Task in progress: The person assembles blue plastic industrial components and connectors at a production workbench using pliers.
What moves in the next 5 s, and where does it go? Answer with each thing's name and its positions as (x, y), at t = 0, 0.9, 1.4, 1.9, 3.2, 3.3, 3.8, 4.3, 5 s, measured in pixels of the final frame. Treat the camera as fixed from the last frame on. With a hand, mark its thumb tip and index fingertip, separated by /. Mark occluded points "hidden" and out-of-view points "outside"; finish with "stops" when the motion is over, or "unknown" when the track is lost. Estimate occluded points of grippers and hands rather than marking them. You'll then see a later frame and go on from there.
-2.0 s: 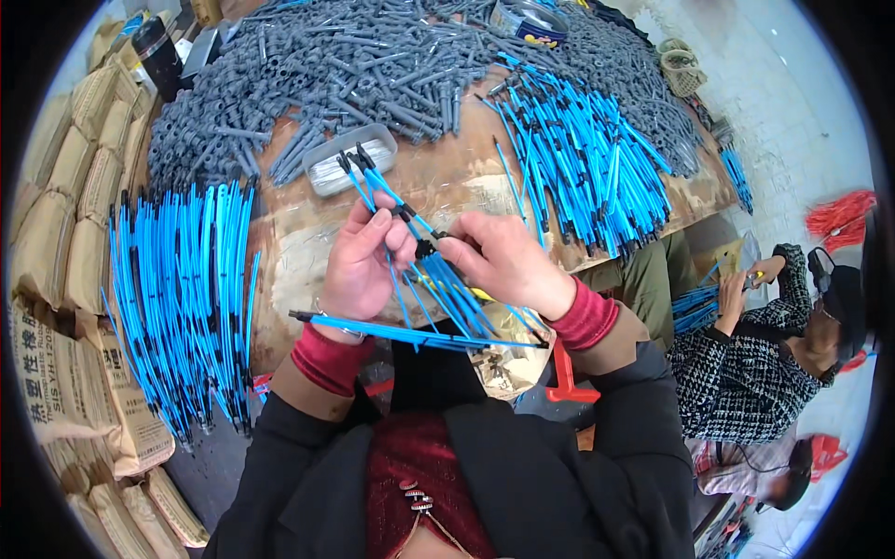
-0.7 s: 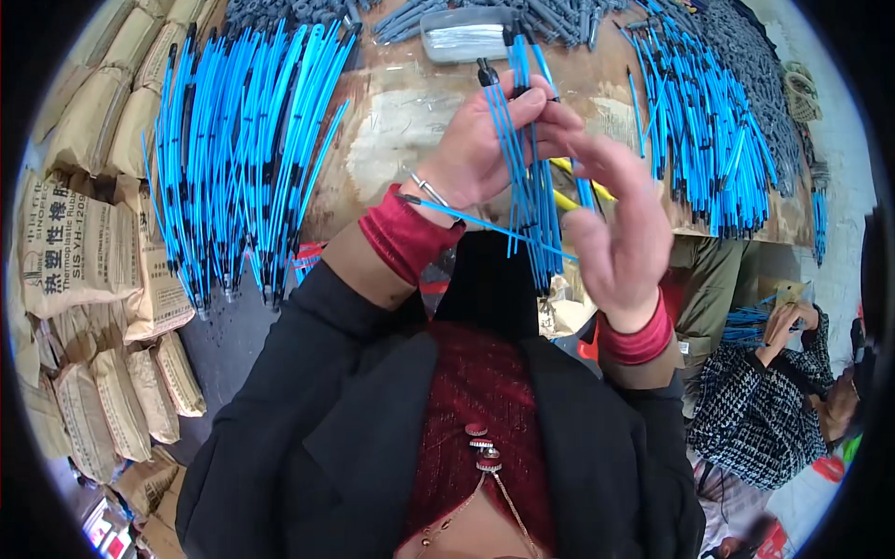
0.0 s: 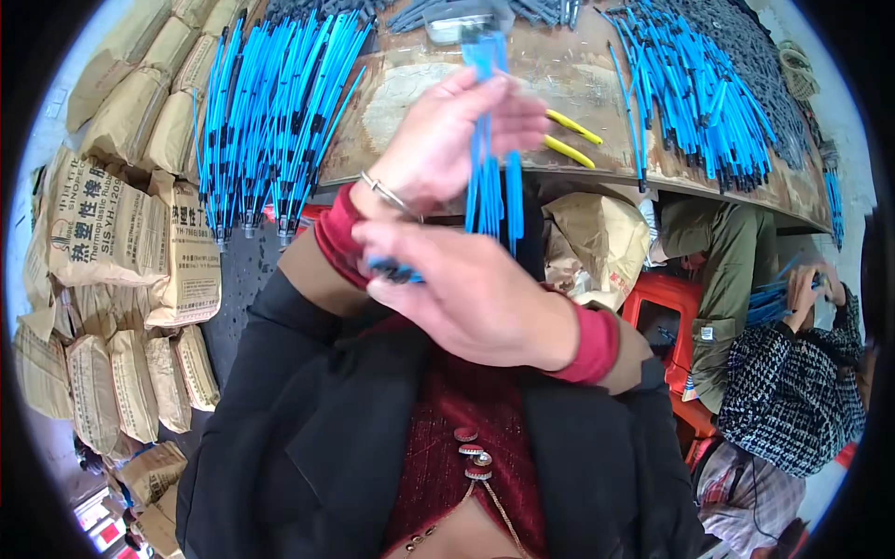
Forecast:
bundle of blue ribs with black connectors: (487, 161) (426, 139) (429, 117) (454, 99) (444, 107) (442, 111) (447, 99) (454, 102) (452, 109)
blue rib with black connectors: hidden (706, 93) outside hidden hidden hidden hidden hidden hidden
blue rib with black connectors: hidden hidden hidden hidden hidden hidden hidden (715, 87) (511, 61)
left hand: (500, 72)/(516, 83) (400, 155)/(414, 150) (407, 68)/(429, 65) (411, 78)/(429, 69) (419, 75)/(435, 66) (413, 72)/(428, 63) (417, 75)/(434, 65) (434, 80)/(450, 71) (438, 66)/(456, 56)
right hand: (384, 303)/(367, 230) (714, 77)/(728, 92) (610, 77)/(597, 67) (651, 38)/(649, 37) outside outside (686, 41)/(687, 37) (714, 79)/(720, 91) (549, 80)/(545, 87)

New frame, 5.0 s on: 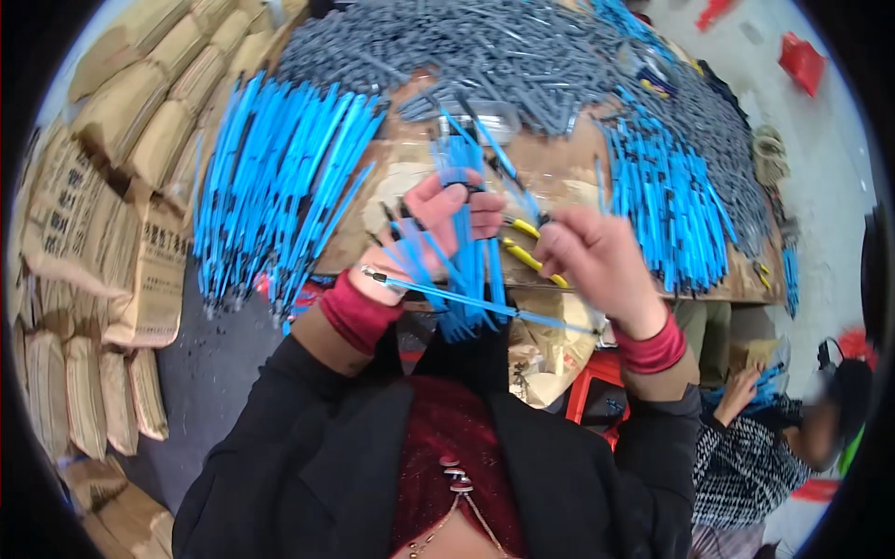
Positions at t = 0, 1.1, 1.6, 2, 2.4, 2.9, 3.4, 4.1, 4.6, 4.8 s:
bundle of blue ribs with black connectors: (461, 231) (498, 231) (464, 225) (436, 268) (433, 237) (430, 239) (430, 271) (407, 339) (407, 283) (407, 279)
blue rib with black connectors: hidden hidden hidden hidden (715, 167) (492, 237) hidden hidden hidden hidden
left hand: (457, 187)/(473, 176) (485, 232)/(501, 204) (457, 239)/(464, 224) (445, 259)/(454, 246) (428, 230)/(440, 219) (435, 212)/(448, 200) (436, 274)/(448, 255) (438, 310)/(448, 294) (429, 270)/(438, 260) (430, 274)/(438, 265)
right hand: (554, 225)/(548, 226) (706, 177)/(708, 175) (697, 189)/(702, 189) (684, 192)/(691, 195) (719, 177)/(726, 179) (548, 262)/(543, 244) (449, 312)/(451, 297) (408, 278)/(391, 249) (430, 239)/(435, 212) (422, 240)/(428, 216)

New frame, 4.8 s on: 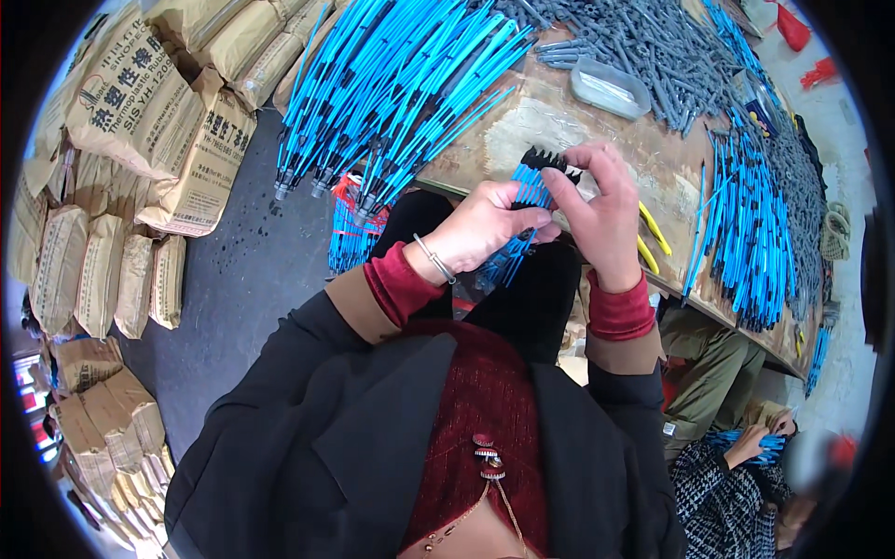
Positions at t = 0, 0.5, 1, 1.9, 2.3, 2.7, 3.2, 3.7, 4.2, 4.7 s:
bundle of blue ribs with black connectors: (523, 212) (514, 234) (524, 203) (527, 201) (527, 203) (528, 203) (527, 203) (527, 205) (527, 211) (526, 236)
thin metal wire: hidden hidden hidden (583, 153) (577, 152) (572, 147) (564, 145) (561, 148) (554, 189) (546, 231)
left hand: (547, 216)/(556, 209) (536, 239)/(549, 227) (542, 210)/(551, 201) (543, 202)/(552, 196) (544, 207)/(552, 198) (544, 209)/(553, 200) (546, 210)/(553, 199) (540, 214)/(555, 204) (540, 226)/(556, 215) (543, 246)/(566, 237)
right hand: (555, 177)/(569, 156) (633, 93)/(632, 85) (616, 83)/(618, 81) (605, 179)/(599, 162) (603, 175)/(593, 157) (605, 166)/(589, 147) (600, 165)/(586, 146) (591, 162)/(580, 146) (628, 121)/(644, 75) (611, 84)/(611, 79)

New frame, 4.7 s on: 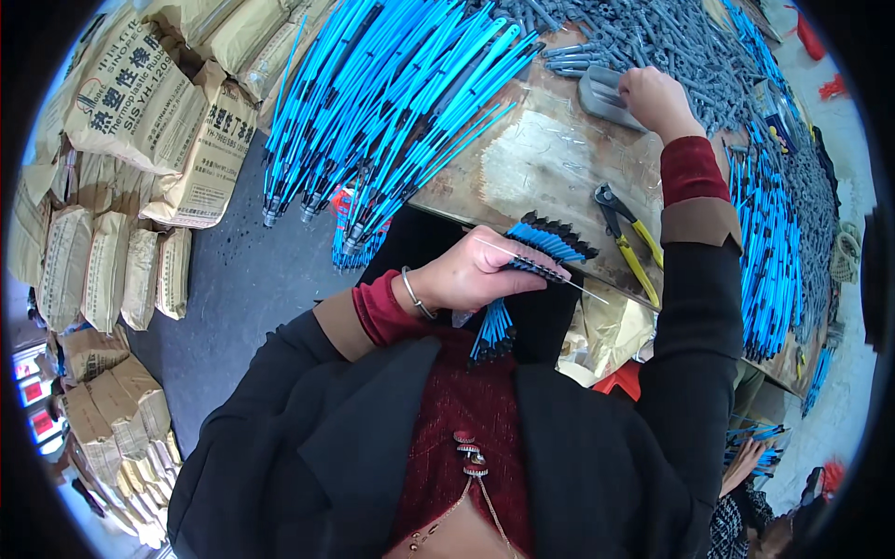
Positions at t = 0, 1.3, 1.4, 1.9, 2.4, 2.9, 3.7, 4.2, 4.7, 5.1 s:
bundle of blue ribs with black connectors: (520, 273) (534, 261) (534, 261) (535, 262) (534, 260) (534, 259) (532, 261) (531, 257) stops
thin metal wire: (543, 268) (540, 246) (540, 246) (541, 245) (542, 244) (541, 244) (541, 242) stops
thin metal wire: hidden (609, 244) (609, 243) (609, 242) (603, 240) (604, 239) (586, 234) (585, 232) (572, 222) (569, 222)
right hand: (628, 95)/(628, 89) (642, 280)/(641, 261) (642, 280)/(641, 261) (639, 278)/(638, 258) (637, 273)/(635, 255) (639, 278)/(634, 252) (612, 266)/(612, 246) (611, 262)/(611, 240) (604, 255)/(597, 227) (606, 248)/(595, 223)

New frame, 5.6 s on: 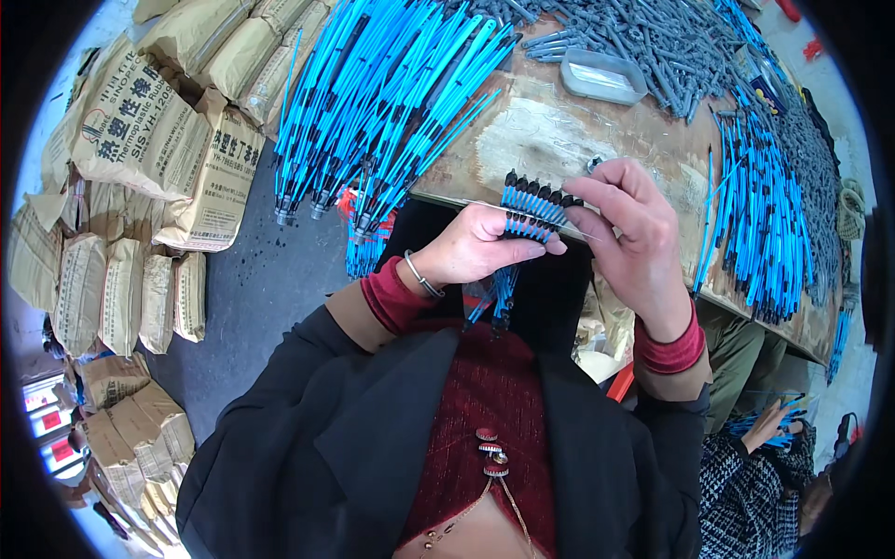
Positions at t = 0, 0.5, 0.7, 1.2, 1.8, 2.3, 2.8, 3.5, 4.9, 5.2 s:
bundle of blue ribs with black connectors: (526, 231) (524, 234) (525, 236) (525, 242) (526, 236) (529, 178) (515, 308) (525, 283) (517, 289) (508, 279)
yellow-handled pliers: (597, 168) (597, 168) (597, 168) (597, 168) (597, 168) (619, 197) (644, 198) stops
thin metal wire: (531, 218) (528, 216) (528, 221) (529, 225) (524, 214) (503, 299) (472, 407) (496, 355) (476, 363) (475, 350)
thin metal wire: (548, 191) (538, 191) (536, 194) (535, 200) (541, 188) (536, 80) (496, 372) (522, 302) (498, 318) (493, 308)
thin metal wire: hidden hidden hidden hidden hidden hidden hidden (611, 64) (573, 195) (563, 186)
left hand: (537, 253)/(556, 243) (539, 255)/(558, 249) (540, 254)/(560, 248) (538, 259)/(559, 252) (540, 250)/(559, 243) (548, 165)/(562, 156) (515, 332)/(540, 317) (517, 317)/(544, 308) (493, 321)/(532, 292) (502, 320)/(530, 295)
right hand: (577, 218)/(575, 186) (562, 218)/(563, 188) (560, 218)/(561, 190) (557, 223)/(555, 195) (602, 213)/(605, 178) (621, 207)/(636, 177) (658, 117)/(660, 107) (619, 70)/(619, 65) (589, 209)/(583, 196) (580, 198)/(575, 188)

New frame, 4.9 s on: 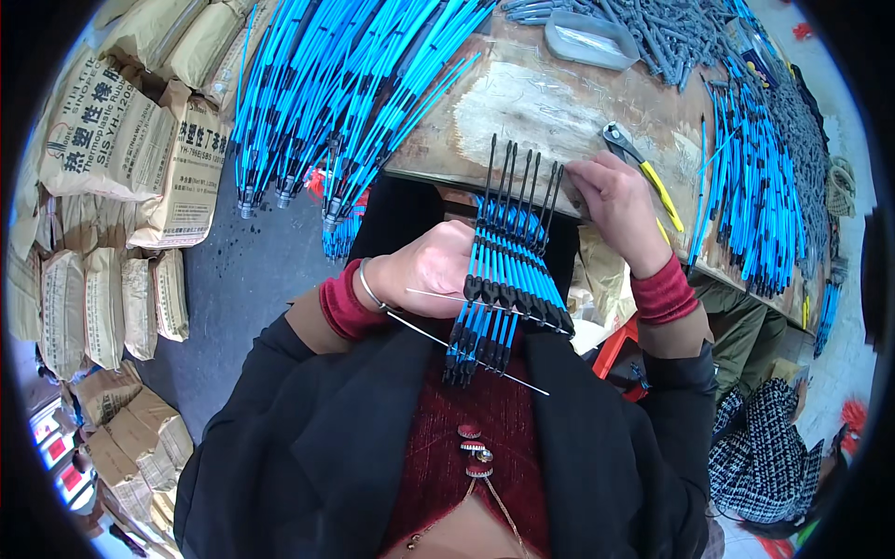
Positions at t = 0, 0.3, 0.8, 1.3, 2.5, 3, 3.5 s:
bundle of blue ribs with black connectors: (509, 273) (497, 261) (494, 249) (494, 248) (502, 257) (502, 253) (502, 248)
thin metal wire: (468, 356) (466, 340) (467, 324) (469, 319) (479, 324) (477, 315) (479, 308)
thin metal wire: (489, 306) (482, 293) (487, 280) (492, 276) (502, 280) (506, 272) (509, 267)
thin metal wire: (562, 165) (552, 156) (541, 144) (526, 137) (552, 167) (559, 177) (558, 175)
left hand: (485, 310)/(525, 275) (493, 307)/(521, 276) (497, 291)/(518, 277) (490, 280)/(511, 272) (500, 302)/(521, 292) (500, 291)/(523, 285) (499, 284)/(526, 279)
right hand: (580, 180)/(574, 167) (570, 168)/(565, 157) (561, 153)/(557, 143) (547, 148)/(544, 136) (578, 167)/(560, 155) (589, 173)/(572, 166) (592, 171)/(574, 165)

